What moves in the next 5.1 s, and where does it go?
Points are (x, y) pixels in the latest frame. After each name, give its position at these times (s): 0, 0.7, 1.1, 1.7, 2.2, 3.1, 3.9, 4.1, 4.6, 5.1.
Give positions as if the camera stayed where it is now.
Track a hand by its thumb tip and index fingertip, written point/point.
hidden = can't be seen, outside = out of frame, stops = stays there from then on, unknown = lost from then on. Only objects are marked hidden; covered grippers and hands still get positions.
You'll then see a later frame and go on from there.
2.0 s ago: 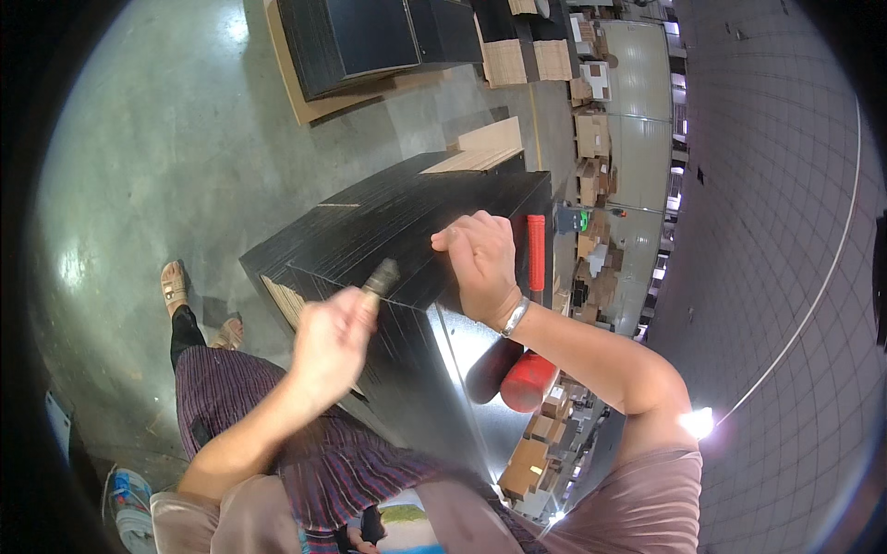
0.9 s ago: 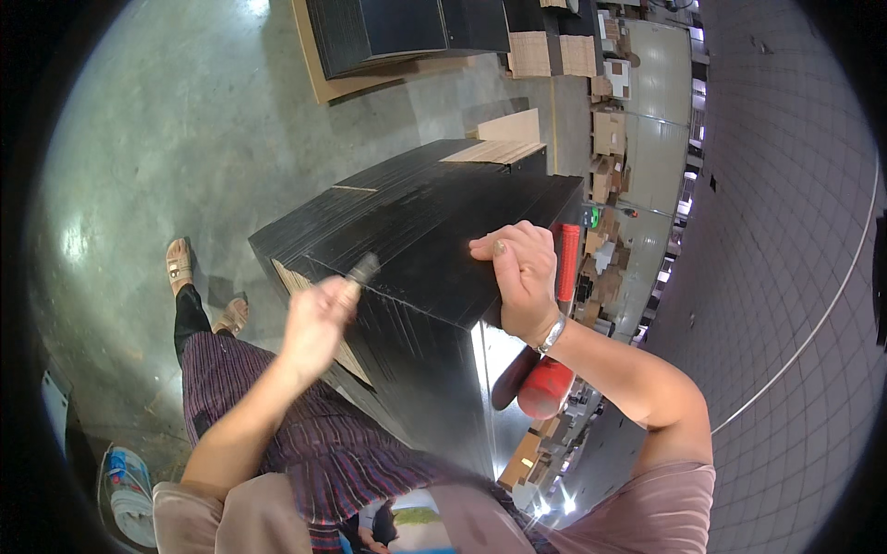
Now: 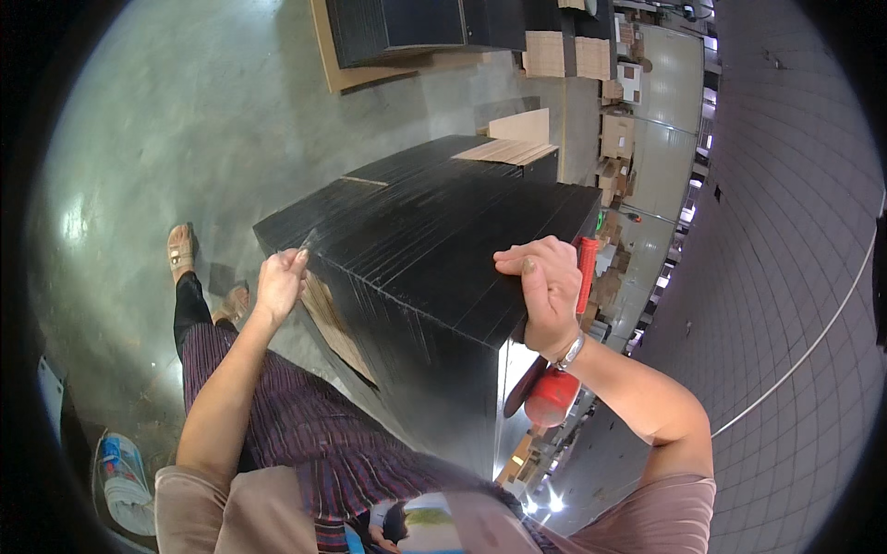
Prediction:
small flat metal scraper blade: (306, 245) (306, 250) (301, 245) (311, 245) (316, 263) (310, 251) (306, 238) (310, 246) (340, 276) (311, 246)
left hand: (306, 250)/(303, 274) (300, 257)/(301, 279) (302, 249)/(307, 267) (312, 256)/(317, 269) (323, 268)/(322, 285) (308, 259)/(311, 283) (311, 251)/(311, 262) (308, 257)/(314, 272) (322, 282)/(320, 289) (306, 257)/(318, 270)
right hand: (527, 260)/(508, 266) (529, 259)/(508, 265) (530, 259)/(510, 264) (528, 257)/(510, 267) (531, 258)/(509, 264) (530, 260)/(511, 267) (534, 269)/(514, 274) (537, 270)/(517, 276) (544, 271)/(522, 279) (546, 274)/(523, 280)

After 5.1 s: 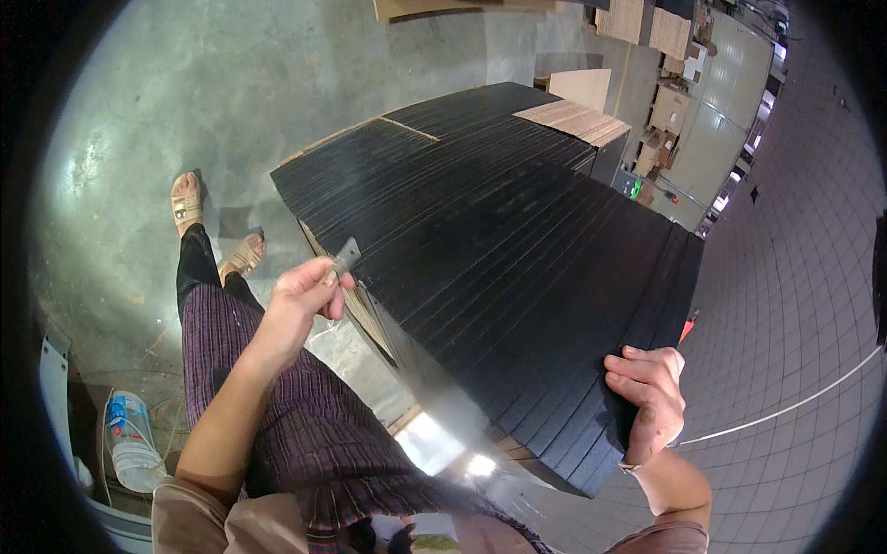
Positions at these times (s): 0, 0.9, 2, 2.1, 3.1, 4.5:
small flat metal scraper blade: (344, 259) (364, 268) (365, 268) (365, 268) (375, 283) (357, 278)
left hand: (337, 274)/(352, 290) (351, 275)/(346, 302) (354, 272)/(348, 302) (353, 272)/(347, 302) (355, 288)/(339, 306) (348, 291)/(338, 300)

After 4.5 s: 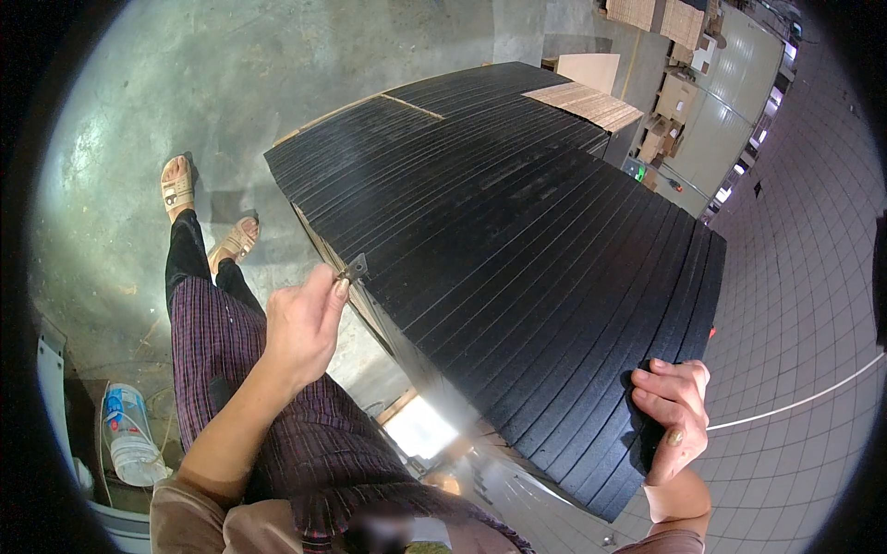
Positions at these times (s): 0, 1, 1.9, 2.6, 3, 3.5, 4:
small flat metal scraper blade: (352, 271) (352, 268) (341, 252) (334, 252) (337, 248) (409, 362) (494, 495)
left hand: (342, 286)/(331, 296) (347, 281)/(339, 296) (339, 266)/(340, 285) (358, 267)/(341, 268) (361, 275)/(339, 273) (434, 382)/(422, 356) (501, 469)/(520, 463)

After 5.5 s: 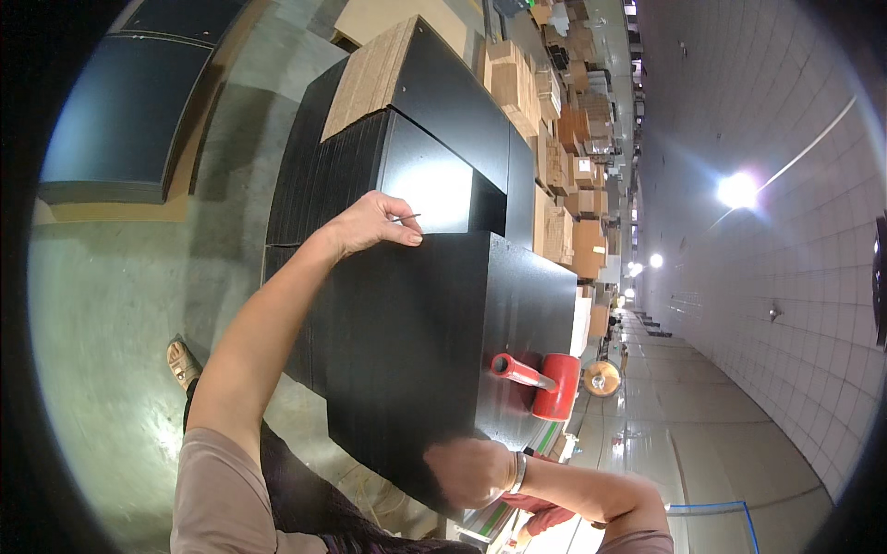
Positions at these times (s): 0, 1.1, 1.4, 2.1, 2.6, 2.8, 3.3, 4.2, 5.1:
small flat metal scraper blade: (405, 217) (372, 246) (365, 249) (363, 251) (374, 242) (395, 247) (419, 259) (425, 250) (434, 234)
left hand: (418, 242)/(417, 234) (389, 245)/(402, 232) (378, 248)/(401, 231) (373, 254)/(395, 244) (395, 261)/(408, 243) (419, 268)/(431, 244) (436, 273)/(448, 249) (439, 266)/(444, 253) (447, 259)/(443, 251)
right hand: (443, 490)/(438, 471) (445, 485)/(448, 479) (447, 499)/(434, 489) (445, 515)/(433, 507) (478, 400)/(479, 380) (502, 320)/(516, 272) (497, 236)/(486, 244) (502, 239)/(480, 257) (502, 240)/(481, 255)

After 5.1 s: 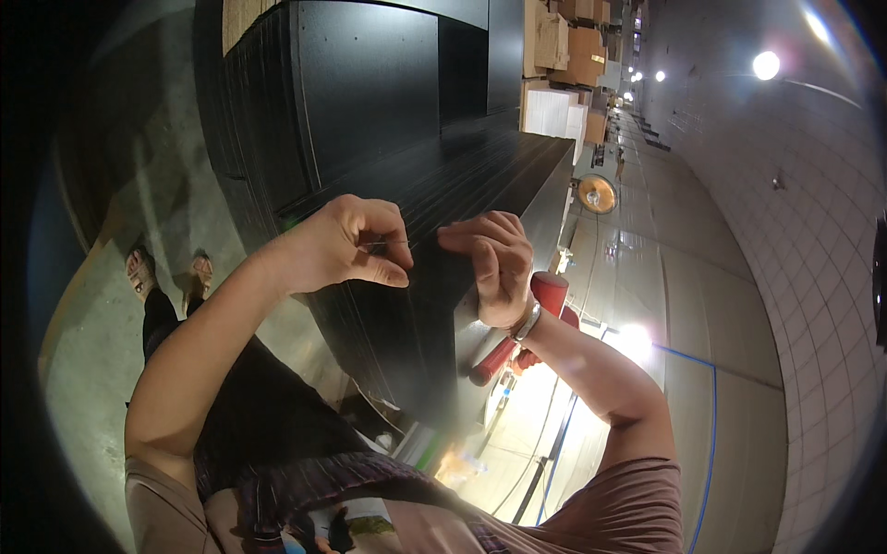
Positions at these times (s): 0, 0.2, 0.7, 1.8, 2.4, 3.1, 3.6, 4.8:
small flat metal scraper blade: (384, 245) (378, 242) (354, 255) (376, 312) (408, 330) (413, 341) (420, 295) (418, 297)
left hand: (407, 284)/(399, 272) (405, 283)/(394, 272) (400, 280)/(393, 270) (384, 295)/(397, 278) (404, 314)/(437, 295) (426, 321)/(438, 304) (446, 318)/(446, 296) (436, 318)/(448, 283)

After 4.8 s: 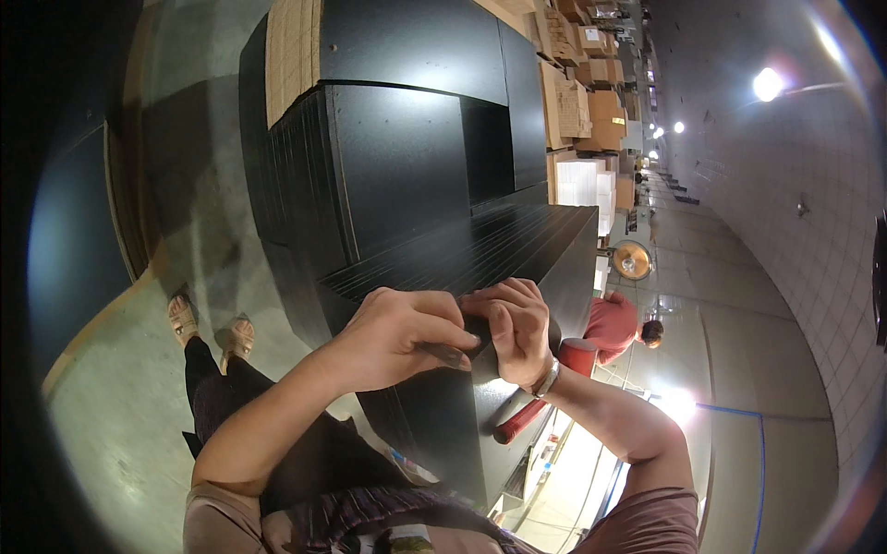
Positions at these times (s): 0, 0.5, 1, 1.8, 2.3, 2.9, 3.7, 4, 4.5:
small flat metal scraper blade: (442, 353) (397, 341) (388, 343) (368, 330) (380, 340) (377, 341) (379, 350) (379, 346) (382, 343)
left hand: (459, 372)/(470, 340) (440, 356)/(455, 333) (423, 340)/(427, 322) (404, 321)/(397, 293) (415, 334)/(412, 303) (420, 341)/(424, 315) (412, 338)/(415, 330) (410, 336)/(411, 333) (413, 341)/(408, 334)
right hand: (488, 307)/(476, 314) (472, 302)/(473, 315) (495, 319)/(495, 316) (513, 446)/(506, 441) (498, 447)/(487, 446) (497, 445)/(491, 442) stops

